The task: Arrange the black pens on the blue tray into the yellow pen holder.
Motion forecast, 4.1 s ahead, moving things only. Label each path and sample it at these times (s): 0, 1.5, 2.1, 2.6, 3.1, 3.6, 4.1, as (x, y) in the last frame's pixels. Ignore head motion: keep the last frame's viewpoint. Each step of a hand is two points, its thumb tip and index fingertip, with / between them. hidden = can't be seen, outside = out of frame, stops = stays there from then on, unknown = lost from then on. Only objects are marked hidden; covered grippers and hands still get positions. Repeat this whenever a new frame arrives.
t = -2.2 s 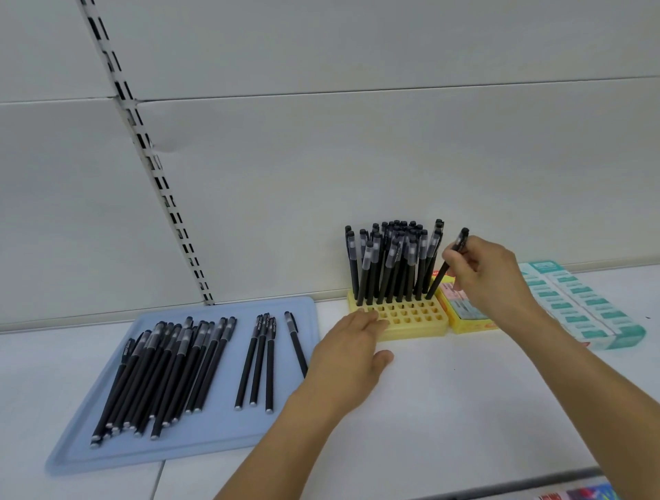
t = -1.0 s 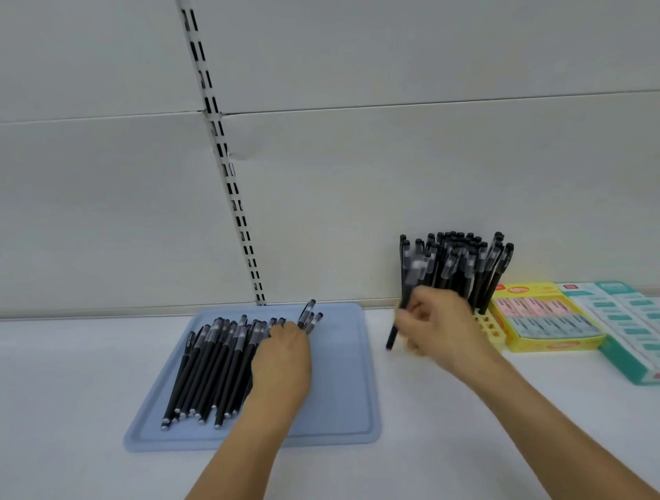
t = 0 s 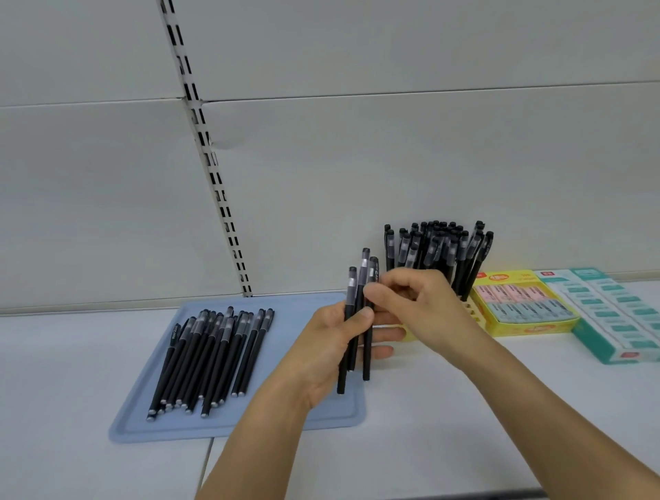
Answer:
bunch of black pens: (359, 320) (349, 328) (350, 328) (405, 302) (458, 272) (440, 278) hidden
black pen: hidden (443, 258) (430, 275) hidden hidden hidden hidden
left hand: (370, 308)/(389, 304) (371, 306)/(388, 305) (365, 299)/(383, 297) (423, 306)/(433, 314) (416, 340)/(410, 319) (414, 334)/(410, 321) (253, 333)/(218, 313)
right hand: (367, 287)/(369, 303) (449, 245)/(450, 258) (431, 269)/(439, 275) (394, 286)/(404, 302) (458, 247)/(461, 259) (434, 257)/(450, 277) (332, 330)/(338, 330)

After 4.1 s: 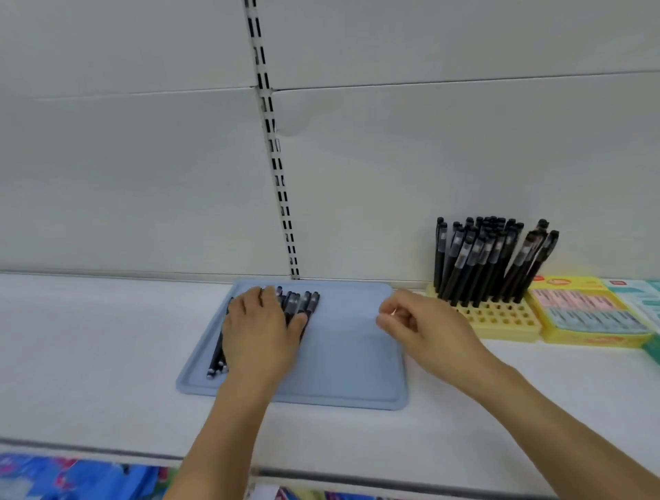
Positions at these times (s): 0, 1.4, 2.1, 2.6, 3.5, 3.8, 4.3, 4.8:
bunch of black pens: hidden (399, 289) (422, 298) (457, 293) (446, 292) (481, 295) (448, 278) (458, 280)
black pen: hidden (529, 258) (501, 273) hidden hidden hidden hidden hidden
black pen: hidden hidden hidden (476, 315) (521, 268) hidden hidden hidden
black pen: hidden hidden hidden hidden hidden hidden (549, 263) (530, 274)
left hand: (302, 311)/(270, 290) (401, 292)/(418, 292) (427, 296)/(444, 296) (462, 309)/(482, 305) (454, 299)/(471, 293) (491, 302)/(512, 300) (452, 286)/(466, 309) (456, 291)/(477, 301)
right hand: (378, 316)/(384, 317) (523, 250)/(520, 262) (497, 271)/(505, 289) (488, 275)/(490, 289) (523, 256)/(533, 267) (491, 267)/(500, 290) (553, 239)/(558, 256) (533, 258)/(548, 272)

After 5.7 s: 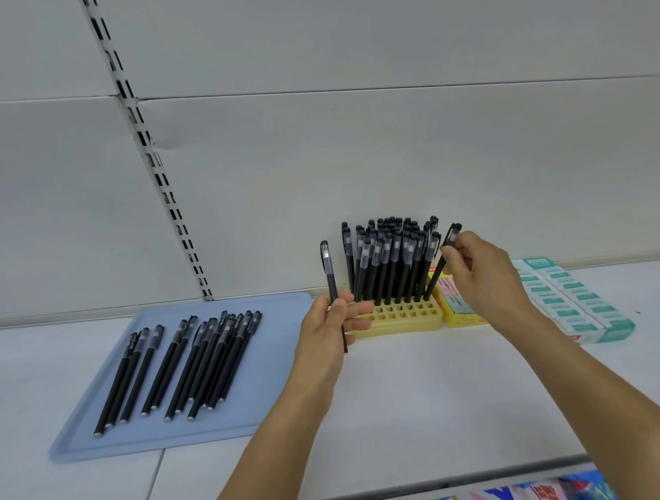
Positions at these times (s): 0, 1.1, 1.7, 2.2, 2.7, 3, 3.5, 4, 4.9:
bunch of black pens: (333, 294) (354, 277) hidden hidden hidden hidden hidden hidden hidden
bunch of black pens: hidden hidden hidden (201, 331) (283, 323) (289, 321) (294, 317) (335, 318) (317, 319)
black pen: hidden hidden hidden hidden (295, 310) (344, 281) (374, 275) hidden hidden
black pen: hidden hidden hidden hidden hidden hidden hidden (346, 328) (383, 278)
left hand: (339, 297)/(356, 296) (356, 286)/(356, 288) (254, 322)/(228, 302) (193, 339)/(188, 340) (289, 308)/(302, 312) (292, 301)/(306, 306) (297, 294)/(313, 299) (340, 299)/(356, 304) (324, 305)/(341, 303)
right hand: (447, 245)/(448, 256) (413, 318)/(410, 329) (318, 331)/(316, 332) (261, 342)/(259, 346) (292, 288)/(295, 295) (349, 265)/(351, 279) (374, 263)/(382, 273) (344, 280)/(348, 292) (390, 251)/(398, 244)

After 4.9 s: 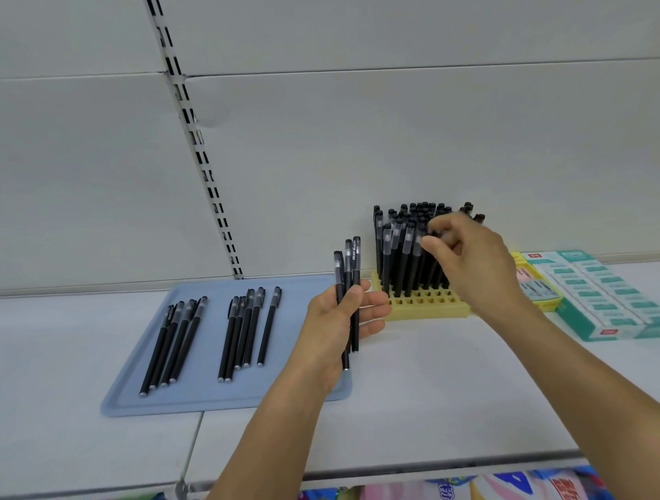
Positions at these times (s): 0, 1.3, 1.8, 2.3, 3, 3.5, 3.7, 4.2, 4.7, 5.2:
bunch of black pens: (349, 299) (355, 301) (392, 308) (371, 299) (424, 274) (457, 257) (451, 260) hidden hidden hidden
black pen: hidden hidden (406, 295) (454, 253) hidden hidden hidden hidden hidden hidden
black pen: (268, 326) (268, 326) (268, 326) (268, 326) (268, 326) (268, 326) (268, 326) (275, 326) (282, 325) (313, 314)
bunch of black pens: (238, 335) (238, 335) (238, 335) (238, 335) (238, 335) (238, 335) (238, 335) (238, 335) (234, 333) (246, 301)
left hand: (356, 285)/(372, 285) (366, 286)/(383, 286) (410, 293)/(431, 298) (373, 294)/(392, 296) (410, 295)/(431, 302) (412, 321)/(404, 294) (412, 321)/(404, 294) (304, 311)/(297, 289) (247, 325)/(232, 316) (243, 308)/(237, 322)
right hand: (424, 235)/(432, 228) (427, 252)/(431, 260) (411, 256)/(423, 280) (459, 233)/(465, 249) (417, 279)/(424, 292) (461, 246)/(466, 258) (452, 250)/(459, 261) (365, 285)/(372, 294) (269, 332)/(275, 324) (328, 324)/(328, 321)

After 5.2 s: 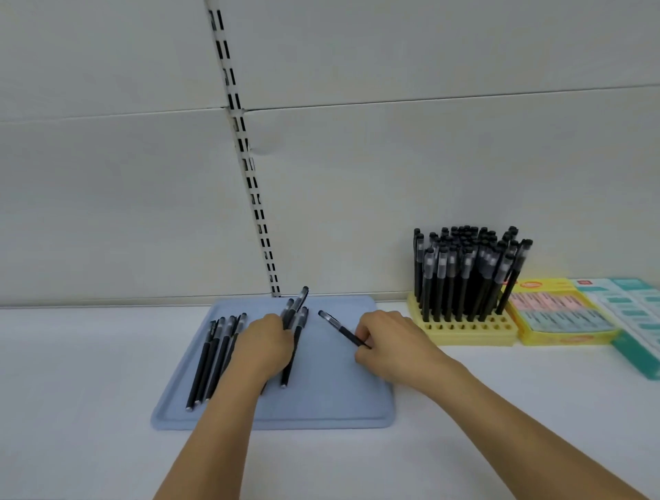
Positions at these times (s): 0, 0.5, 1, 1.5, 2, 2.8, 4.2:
black pen: (353, 336) (526, 261) (512, 278) (509, 281) hidden hidden hidden
bunch of black pens: (287, 320) (346, 275) (393, 299) (415, 308) (451, 320) (426, 317) (397, 310)
black pen: hidden hidden hidden hidden (468, 324) (521, 286) (526, 281)
left hand: (283, 327)/(277, 340) (350, 274)/(361, 278) (397, 289)/(411, 291) (423, 294)/(434, 297) (463, 309)/(477, 309) (440, 311)/(452, 316) (409, 310)/(425, 316)
right hand: (368, 347)/(367, 344) (504, 275)/(514, 277) (501, 293)/(511, 294) (501, 293)/(506, 292) (463, 293)/(475, 309) (511, 270)/(526, 290) (435, 294)/(447, 302)

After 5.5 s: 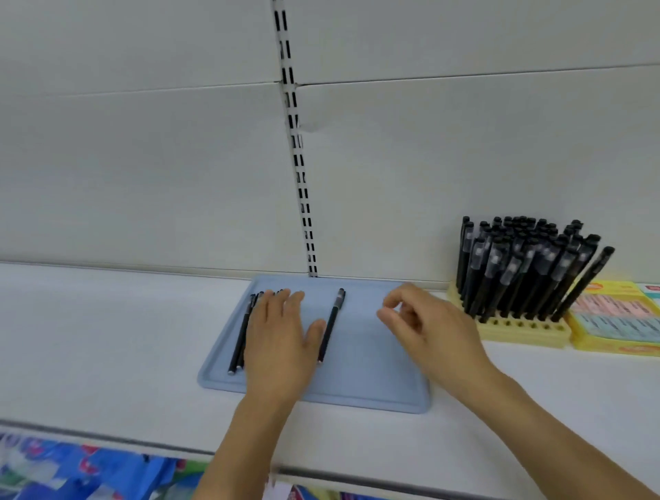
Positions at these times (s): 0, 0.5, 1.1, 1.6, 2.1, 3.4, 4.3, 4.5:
black pen: (331, 325) (342, 317) (465, 301) (545, 281) (511, 287) hidden hidden hidden
bunch of black pens: (244, 332) (287, 309) (335, 297) (341, 295) (392, 286) (437, 286) (451, 284) (474, 309)
left hand: (319, 314)/(298, 286) (275, 328)/(273, 318) (327, 302)/(324, 302) (346, 308)/(334, 315) (405, 280)/(423, 287) (455, 285)/(467, 305) (471, 273)/(490, 292) (496, 295)/(514, 315)
right hand: (381, 310)/(386, 310) (360, 326)/(353, 322) (461, 319)/(467, 318) (527, 291)/(538, 299) (500, 300)/(513, 299) (536, 256)/(544, 275) (517, 275)/(537, 280) (518, 272)/(514, 288)

